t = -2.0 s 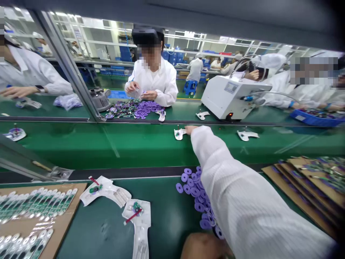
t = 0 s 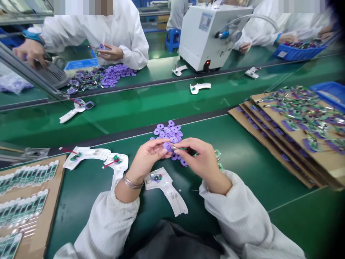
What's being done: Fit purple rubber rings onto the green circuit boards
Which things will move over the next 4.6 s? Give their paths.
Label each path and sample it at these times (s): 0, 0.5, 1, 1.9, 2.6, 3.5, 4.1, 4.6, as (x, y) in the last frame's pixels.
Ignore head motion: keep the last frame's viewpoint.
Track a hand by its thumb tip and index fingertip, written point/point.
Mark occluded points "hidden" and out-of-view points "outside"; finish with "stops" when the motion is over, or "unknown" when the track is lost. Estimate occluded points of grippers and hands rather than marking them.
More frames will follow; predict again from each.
white curved plastic housing: (167, 186) (167, 186) (167, 186) (167, 162) (165, 160) (155, 150) (136, 85) (122, 79)
purple rubber ring: (168, 147) (169, 149) (172, 152) (162, 179) (158, 162) (148, 140) hidden hidden
small green circuit board with wires: (175, 148) (176, 148) (176, 151) (177, 174) (163, 158) (145, 140) hidden hidden
left hand: (168, 150)/(169, 140) (171, 153)/(171, 144) (173, 156)/(172, 147) (160, 172)/(160, 155) (162, 166)/(165, 152) (133, 146)/(134, 140) (163, 153)/(168, 155) (165, 153)/(169, 160)
right hand: (176, 149)/(174, 147) (175, 149)/(173, 149) (177, 150)/(173, 154) (167, 178)/(164, 178) (166, 164)/(161, 166) (171, 156)/(166, 152) (138, 86)/(140, 89) (123, 78)/(125, 79)

